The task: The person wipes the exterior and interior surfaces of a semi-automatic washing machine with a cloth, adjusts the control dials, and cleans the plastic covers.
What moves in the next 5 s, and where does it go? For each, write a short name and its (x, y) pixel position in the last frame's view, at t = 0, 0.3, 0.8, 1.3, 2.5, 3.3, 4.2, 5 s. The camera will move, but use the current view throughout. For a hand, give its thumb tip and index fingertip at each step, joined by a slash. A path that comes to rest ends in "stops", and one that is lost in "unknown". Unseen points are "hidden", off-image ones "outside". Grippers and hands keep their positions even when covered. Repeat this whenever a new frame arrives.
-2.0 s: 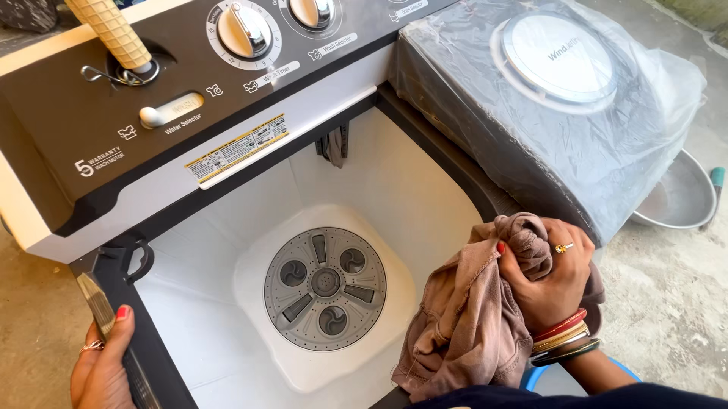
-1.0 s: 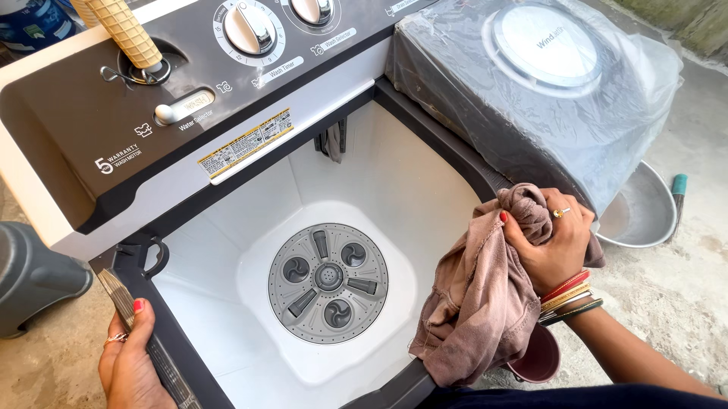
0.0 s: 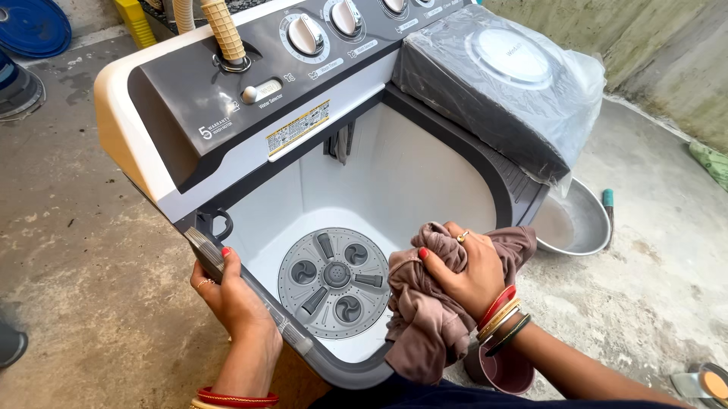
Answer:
mauve-brown cloth: (432, 301) (312, 348) (213, 308) (236, 348) (139, 254) (92, 147) (68, 136) (82, 119)
left hand: (230, 252)/(207, 256) (216, 257)/(191, 260) (149, 279)/(221, 271) (175, 319)/(233, 295) (94, 220)/(86, 206) (118, 106)/(95, 59) (107, 31)/outside (103, 45)/outside
right hand: (425, 255)/(435, 238) (314, 270)/(306, 275) (172, 305)/(201, 233) (235, 309)/(284, 244) (182, 280)/(171, 213) (130, 215)/(126, 152) (137, 147)/(114, 72) (92, 166)/(149, 92)

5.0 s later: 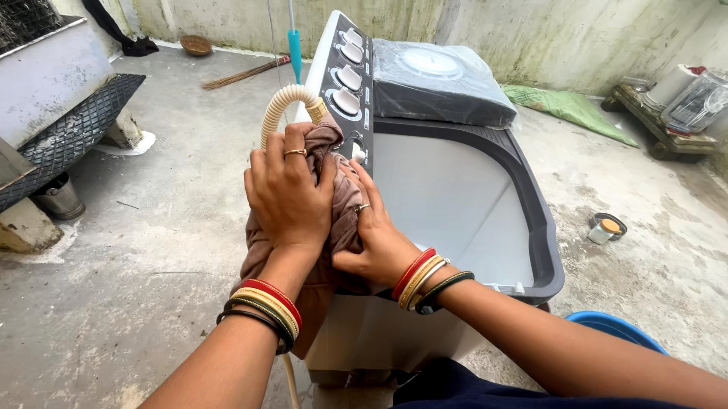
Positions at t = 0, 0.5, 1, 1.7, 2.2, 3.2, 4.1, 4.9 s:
mauve-brown cloth: (321, 222) (321, 212) (339, 274) (580, 282) (573, 254) (495, 166) (551, 155) (505, 108)
left hand: (333, 153)/(308, 130) (320, 154)/(298, 129) (340, 257)/(322, 237) (612, 277)/(586, 256) (579, 238)/(541, 211) (511, 155)/(522, 129) (549, 136)/(491, 153) (500, 77)/(468, 80)
right hand: (336, 256)/(349, 177) (330, 244)/(338, 158) (371, 304)/(363, 240) (595, 311)/(585, 270) (587, 256)/(581, 211) (517, 174)/(515, 147) (574, 139)/(543, 120) (413, 49)/(400, 36)

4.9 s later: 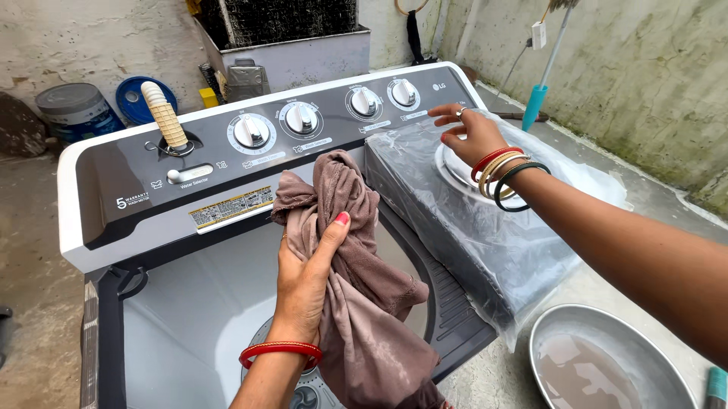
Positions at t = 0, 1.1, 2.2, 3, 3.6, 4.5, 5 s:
mauve-brown cloth: (353, 278) (421, 242) (446, 201) (411, 161) (449, 177) stops
left hand: (341, 217)/(335, 195) (413, 197)/(371, 197) (468, 212)/(400, 190) (412, 163)/(390, 130) (459, 196)/(422, 163) stops
right hand: (447, 140)/(435, 115) (388, 103)/(395, 91) (405, 127)/(404, 117) (454, 138)/(443, 133) (403, 107)/(394, 99) (401, 109)/(399, 96) (406, 108)/(412, 91)

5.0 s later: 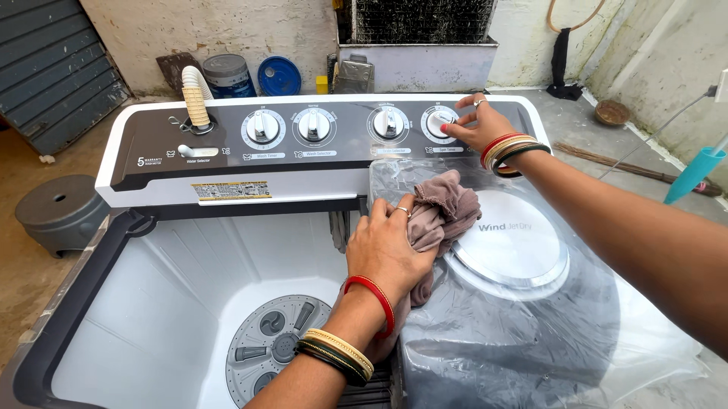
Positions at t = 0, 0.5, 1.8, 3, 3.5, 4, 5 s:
mauve-brown cloth: (435, 222) (449, 223) (461, 188) (468, 311) (460, 363) (460, 257) (497, 317)
silver spin timer dial: (440, 123) (420, 129) stops
left hand: (438, 249)/(411, 197) (443, 244)/(445, 189) (506, 94)/(465, 28) (456, 355)/(460, 295) outside/(442, 345) (455, 253)/(462, 198) (511, 352)/(518, 261)
right hand: (444, 130)/(462, 112) (522, 276)/(536, 227) (515, 270)/(529, 229) (536, 280)/(528, 234) (548, 275)/(534, 247) (546, 278)/(541, 248) (609, 321)/(591, 292)

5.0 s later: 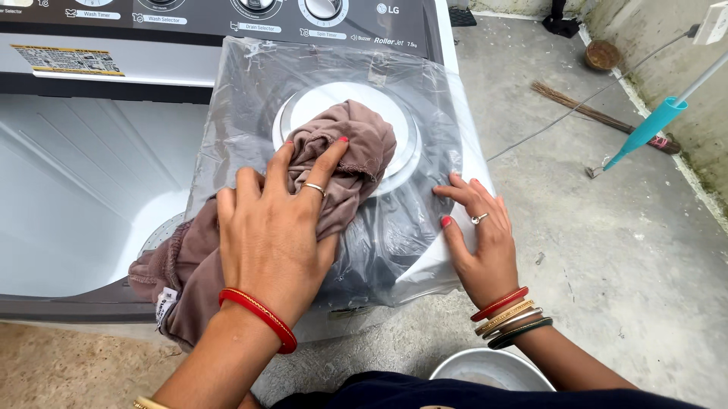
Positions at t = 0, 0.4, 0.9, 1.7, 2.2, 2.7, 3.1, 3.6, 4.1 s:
mauve-brown cloth: (307, 199) (339, 171) (376, 116) (246, 242) (252, 157) (251, 222) (89, 304) (143, 279) outside
left hand: (323, 236)/(338, 142) (397, 163)/(436, 94) (405, 89)/(421, 45) (261, 292)/(273, 209) (277, 122)/(278, 45) (242, 280)/(266, 212) (52, 325)/(61, 257) (152, 297)/(123, 228) outside
right hand: (446, 223)/(438, 193) (464, 225)/(448, 189) (475, 208)/(467, 178) (448, 221)/(446, 191) (445, 219)/(439, 189) (357, 207)/(351, 172) (282, 199)/(276, 175) (293, 203)/(282, 179) (289, 201)/(277, 176)

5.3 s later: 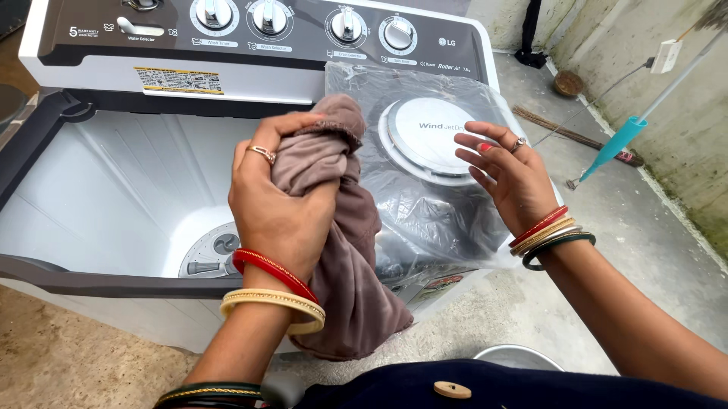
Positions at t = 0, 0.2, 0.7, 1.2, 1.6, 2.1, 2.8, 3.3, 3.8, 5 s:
mauve-brown cloth: (336, 222) (443, 113) (511, 167) (494, 156) (497, 178) (539, 144) (495, 90) (521, 152) (573, 202) (350, 173)
left hand: (333, 168)/(317, 128) (469, 11)/outside (453, 152)/(424, 115) (467, 160)/(430, 114) (469, 136)/(416, 86) (460, 160)/(438, 129) (457, 150)/(440, 125) (456, 150)/(435, 124) (458, 143)/(430, 119) (29, 246)/(61, 224)
right hand: (483, 145)/(470, 124) (562, 122)/(511, 38) (551, 115)/(565, 85) (447, 107)/(447, 65) (463, 208)/(454, 148) (511, 100)/(519, 61) (489, 32)/(501, 24) (515, 106)/(511, 129) (579, 153)/(556, 191) (346, 179)/(383, 179)

